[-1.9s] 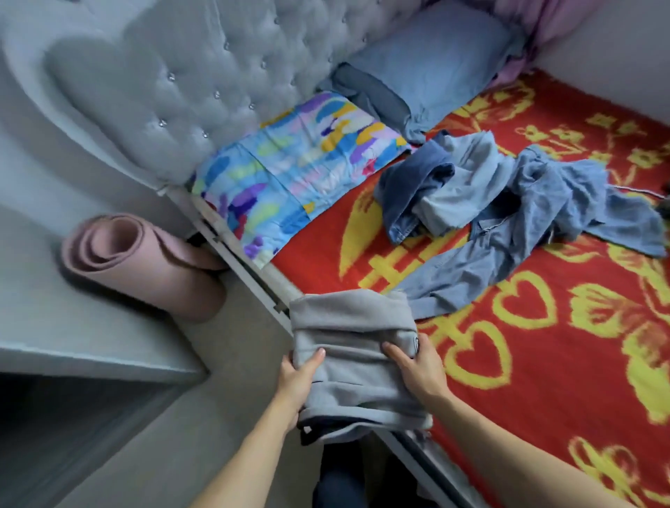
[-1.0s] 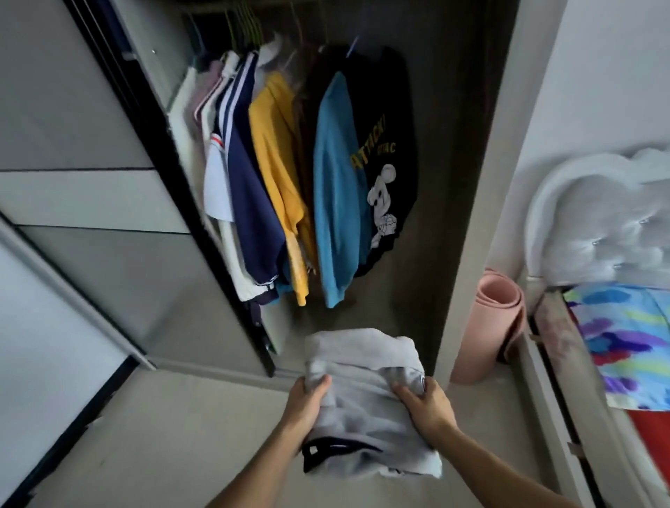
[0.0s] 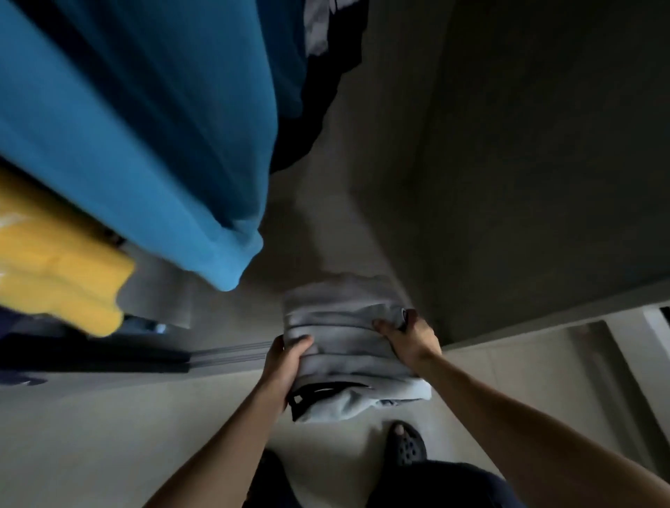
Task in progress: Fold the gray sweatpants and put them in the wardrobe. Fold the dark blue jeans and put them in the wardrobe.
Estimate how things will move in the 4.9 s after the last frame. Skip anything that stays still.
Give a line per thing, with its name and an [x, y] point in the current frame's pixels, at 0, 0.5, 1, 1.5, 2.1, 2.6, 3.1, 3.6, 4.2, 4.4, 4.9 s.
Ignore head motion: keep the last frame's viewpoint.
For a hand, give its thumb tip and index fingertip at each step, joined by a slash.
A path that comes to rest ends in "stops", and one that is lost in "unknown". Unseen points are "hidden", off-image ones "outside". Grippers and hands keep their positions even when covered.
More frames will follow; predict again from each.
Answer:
gray sweatpants: [351, 348] [291, 298] [248, 300] [212, 263] [217, 271] [217, 271] [217, 271] hidden hidden hidden hidden
left hand: [314, 338]/[311, 337] [273, 283]/[277, 284] [251, 305]/[240, 290] [212, 273]/[207, 265] [255, 284]/[253, 279] [298, 334]/[294, 335] [432, 455]/[418, 443] unknown
right hand: [375, 319]/[397, 322] [315, 270]/[327, 267] [282, 283]/[290, 266] [244, 261]/[247, 242] [295, 273]/[302, 270] [360, 343]/[363, 332] outside unknown

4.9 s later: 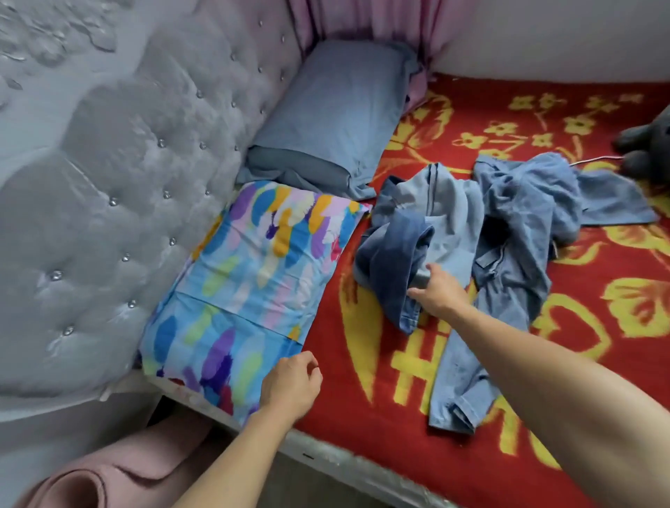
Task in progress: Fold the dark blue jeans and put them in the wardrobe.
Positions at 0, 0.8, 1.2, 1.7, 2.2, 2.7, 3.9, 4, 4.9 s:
dark blue jeans: [396, 260] [424, 349] [475, 353] [469, 354] [403, 322] [405, 329] [319, 335] [299, 324] hidden
left hand: [317, 362]/[319, 360] [347, 365]/[347, 364] [395, 326]/[380, 320] [420, 321]/[416, 315] [338, 403]/[340, 388] [337, 389]/[331, 391] [178, 305]/[172, 299] [137, 277]/[137, 271] unknown
right hand: [409, 292]/[421, 272] [481, 421]/[480, 426] [588, 459]/[591, 450] [482, 425]/[475, 421] [420, 324]/[446, 313] [421, 357]/[420, 351] [353, 230]/[361, 222] [358, 195]/[361, 172] unknown

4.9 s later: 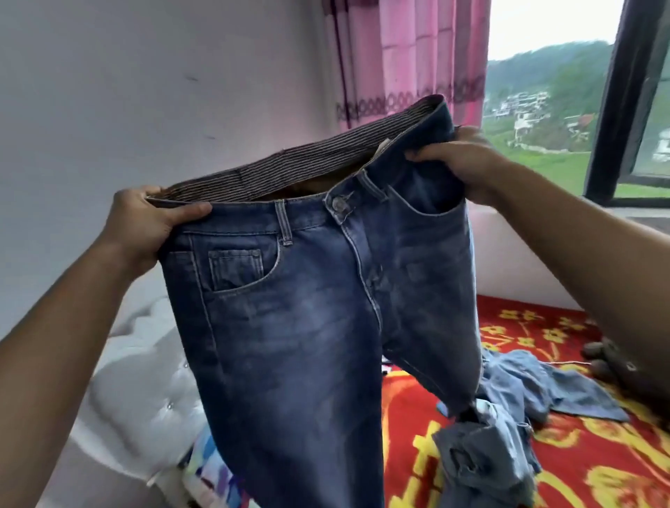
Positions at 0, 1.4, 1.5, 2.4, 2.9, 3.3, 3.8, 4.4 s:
dark blue jeans: [325, 304] [309, 428] [317, 417] outside outside outside outside outside
left hand: [212, 208]/[201, 201] [289, 343]/[316, 317] [293, 317]/[324, 287] outside outside outside [580, 480]/[583, 469] outside
right hand: [407, 161]/[410, 152] [367, 374]/[372, 323] [362, 354]/[360, 327] outside outside outside outside outside

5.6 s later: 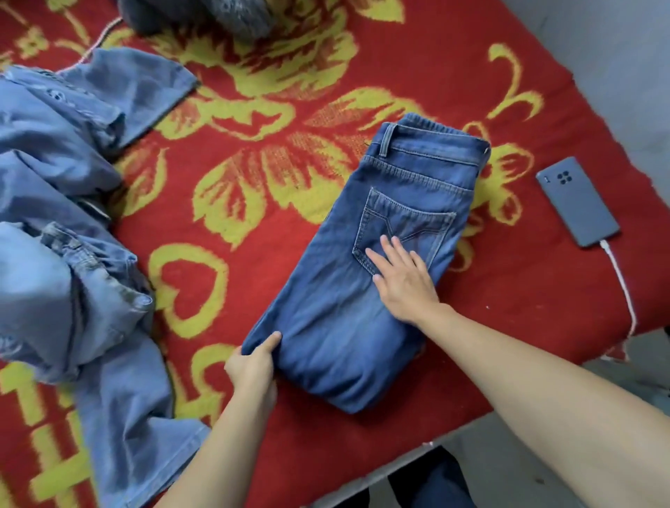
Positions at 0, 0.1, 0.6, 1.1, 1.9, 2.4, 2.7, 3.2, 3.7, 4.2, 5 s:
dark blue jeans: [372, 267] [364, 271] [464, 173] [458, 167] [459, 135] [434, 149] [430, 153] [406, 190] [414, 399] hidden hidden
left hand: [284, 334]/[267, 339] [274, 332]/[260, 334] [391, 117]/[385, 105] [393, 195]/[363, 168] [376, 173]/[379, 181] [322, 173]/[323, 182] [387, 203]/[369, 180] [383, 223]/[328, 234] [344, 388]/[288, 366] outside outside
right hand: [377, 276]/[369, 249] [376, 275]/[369, 252] [519, 171]/[450, 199] [444, 177]/[446, 150] [472, 153]/[491, 141] [450, 163]/[479, 162] [454, 125]/[485, 124] [407, 158]/[418, 129] [417, 303]/[426, 245] outside outside

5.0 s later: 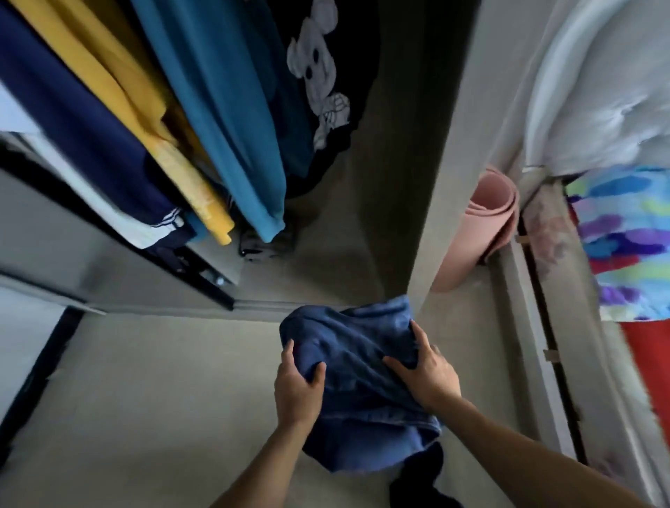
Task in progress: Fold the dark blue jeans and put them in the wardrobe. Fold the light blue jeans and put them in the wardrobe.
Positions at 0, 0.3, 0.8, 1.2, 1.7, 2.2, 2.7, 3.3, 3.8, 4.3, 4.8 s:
dark blue jeans: [358, 382] [308, 312] [330, 263] [307, 273] [309, 244] [313, 238] [313, 238] [313, 238] hidden hidden hidden
left hand: [323, 364]/[291, 341] [290, 311]/[268, 296] [320, 255]/[315, 244] [296, 264]/[290, 254] [305, 265]/[303, 250] [311, 284]/[312, 278] [303, 320]/[304, 320] [350, 420]/[356, 415] outside outside outside
right hand: [383, 356]/[412, 319] [337, 307]/[364, 283] [353, 260]/[377, 250] [318, 280]/[333, 266] [329, 242]/[335, 232] [344, 276]/[350, 273] [350, 353]/[357, 348] outside outside outside outside

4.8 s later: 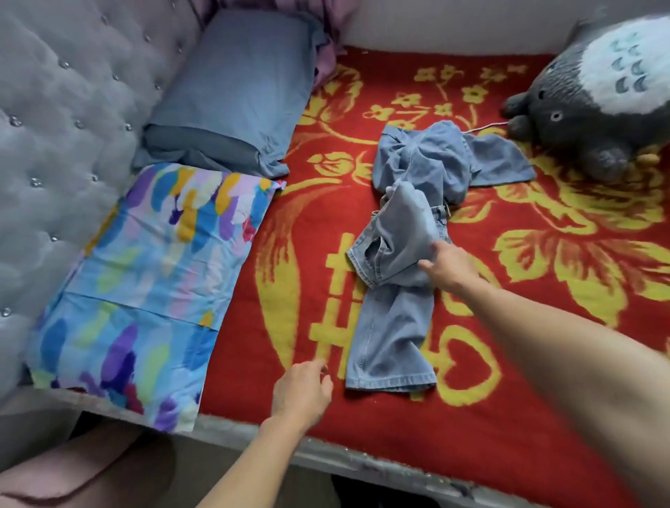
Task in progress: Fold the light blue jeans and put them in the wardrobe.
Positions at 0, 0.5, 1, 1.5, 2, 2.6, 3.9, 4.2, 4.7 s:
light blue jeans: [398, 239] [401, 273] [412, 369] [405, 353] [360, 342] [400, 323] [571, 332] [580, 323] [538, 292]
left hand: [328, 369]/[328, 364] [334, 334]/[332, 333] [404, 340]/[383, 323] [369, 324]/[371, 326] [323, 305]/[304, 296] [329, 326]/[331, 321] [475, 406]/[434, 374] [450, 361]/[446, 365] [423, 274]/[385, 254]
right hand: [422, 260]/[433, 248] [421, 313]/[416, 310] [452, 355]/[454, 355] [470, 281]/[473, 274] [398, 324]/[420, 315] [479, 302]/[478, 302] [569, 343]/[576, 350] [547, 313]/[554, 321] [477, 313]/[484, 290]

